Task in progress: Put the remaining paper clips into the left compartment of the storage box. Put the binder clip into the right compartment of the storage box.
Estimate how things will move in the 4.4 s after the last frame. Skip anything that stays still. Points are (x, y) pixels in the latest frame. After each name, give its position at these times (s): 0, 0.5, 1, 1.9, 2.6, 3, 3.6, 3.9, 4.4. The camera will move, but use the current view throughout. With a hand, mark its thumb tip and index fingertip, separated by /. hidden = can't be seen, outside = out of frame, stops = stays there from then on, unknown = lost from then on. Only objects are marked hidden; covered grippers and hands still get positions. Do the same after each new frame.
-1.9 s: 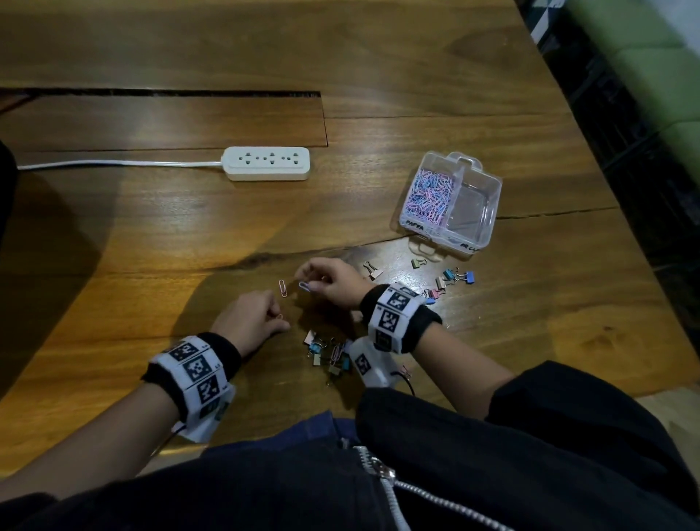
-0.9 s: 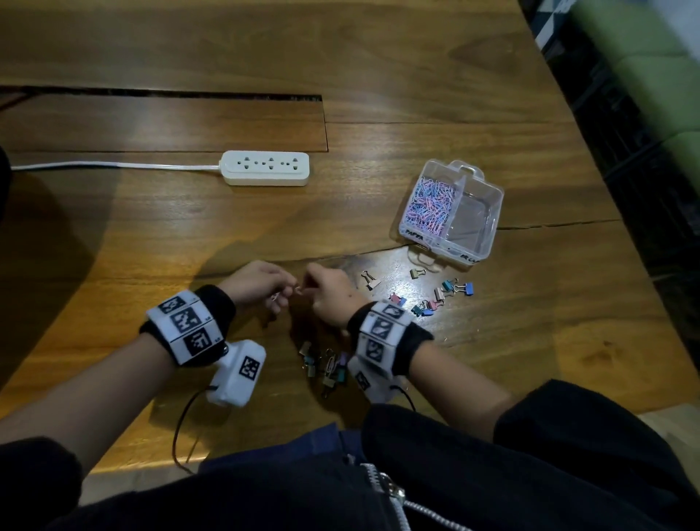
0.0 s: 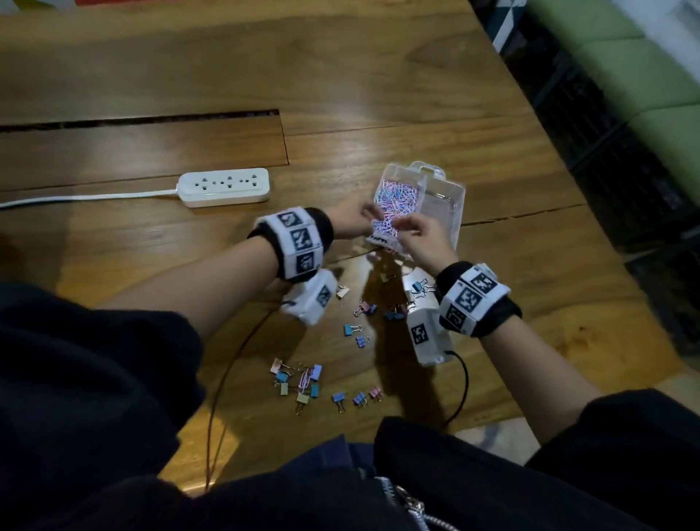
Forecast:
pink binder clip: hidden (316, 313) (316, 313) (316, 313) (316, 313) (316, 313) (316, 313) (333, 319) (346, 300)
blue binder clip: (436, 289) (436, 289) (436, 289) hidden hidden (413, 309) (401, 314) stops
teal binder clip: (417, 288) (417, 288) (417, 288) hidden (420, 289) (392, 293) (375, 299) (372, 301) (375, 296)
lavender binder clip: (316, 372) (316, 372) (316, 372) (316, 372) (316, 372) (316, 372) (316, 372) (349, 343) (356, 324)
teal binder clip: (350, 330) (350, 330) (350, 330) (350, 330) (350, 330) (350, 330) (350, 330) (357, 312) (360, 299)
blue binder clip: (339, 399) (339, 399) (339, 399) (339, 399) (339, 399) (339, 399) (339, 399) (339, 399) (339, 377)
blue binder clip: (360, 399) (360, 399) (360, 399) (360, 399) (360, 399) (360, 399) (360, 399) (358, 351) hidden
teal binder clip: (315, 390) (315, 390) (315, 390) (315, 390) (315, 390) (315, 390) (315, 390) (348, 356) hidden
left hand: (369, 229)/(382, 220) (302, 374)/(303, 355) (315, 379)/(315, 353) (308, 335)/(317, 333) (341, 229)/(347, 223) (326, 321)/(318, 279) (290, 425)/(297, 332) (350, 354)/(340, 303) (338, 379)/(345, 343)
right hand: (401, 237)/(388, 228) (312, 378)/(312, 354) (322, 369)/(321, 350) (404, 269)/(395, 262) (421, 298)/(420, 275) (406, 314)/(399, 291) (379, 418)/(365, 326) (363, 350)/(375, 288) (337, 380)/(350, 302)

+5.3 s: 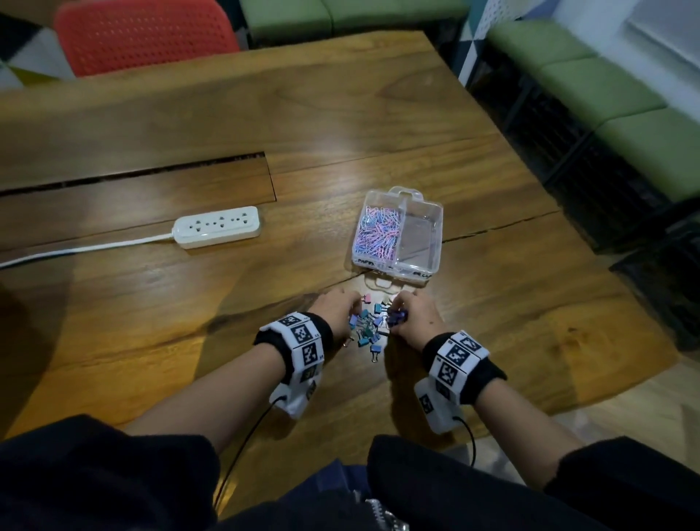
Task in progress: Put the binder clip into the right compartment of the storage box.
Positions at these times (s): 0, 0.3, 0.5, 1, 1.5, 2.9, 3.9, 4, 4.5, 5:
left hand: (347, 328)/(357, 313) (347, 315)/(359, 318) (355, 320)/(361, 317) (373, 297)/(375, 290) (413, 245)/(417, 225) (374, 314)/(378, 312) (374, 281)/(382, 277) (344, 327)/(352, 300) (381, 344)/(378, 290) (371, 318)/(380, 316)
right hand: (392, 324)/(391, 308) (387, 325)/(384, 314) (390, 323)/(394, 316) (418, 249)/(425, 242) (410, 333)/(417, 310) (407, 311)/(407, 309) (391, 344)/(390, 311) (376, 357)/(380, 304) (390, 321)/(383, 306) (415, 306)/(408, 303)

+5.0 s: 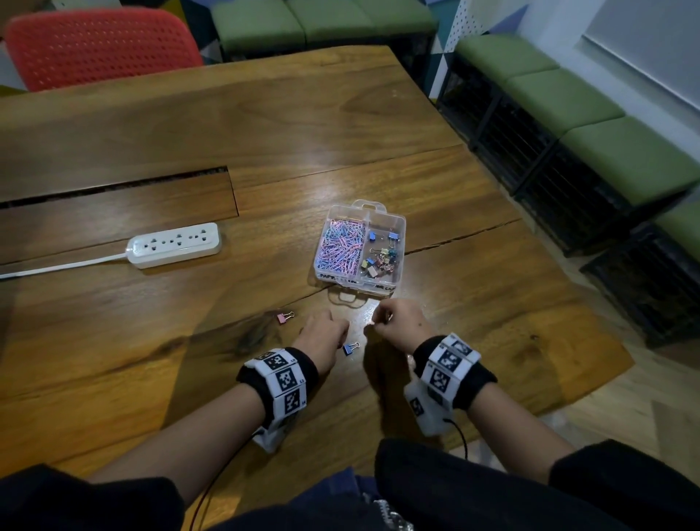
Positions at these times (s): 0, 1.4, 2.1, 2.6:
left hand: (332, 338)/(343, 336) (281, 361)/(292, 344) (317, 391)/(324, 381) (336, 344)/(336, 342)
right hand: (377, 323)/(370, 321) (337, 338)/(324, 332) (371, 353)/(364, 351) (385, 258)/(382, 252)

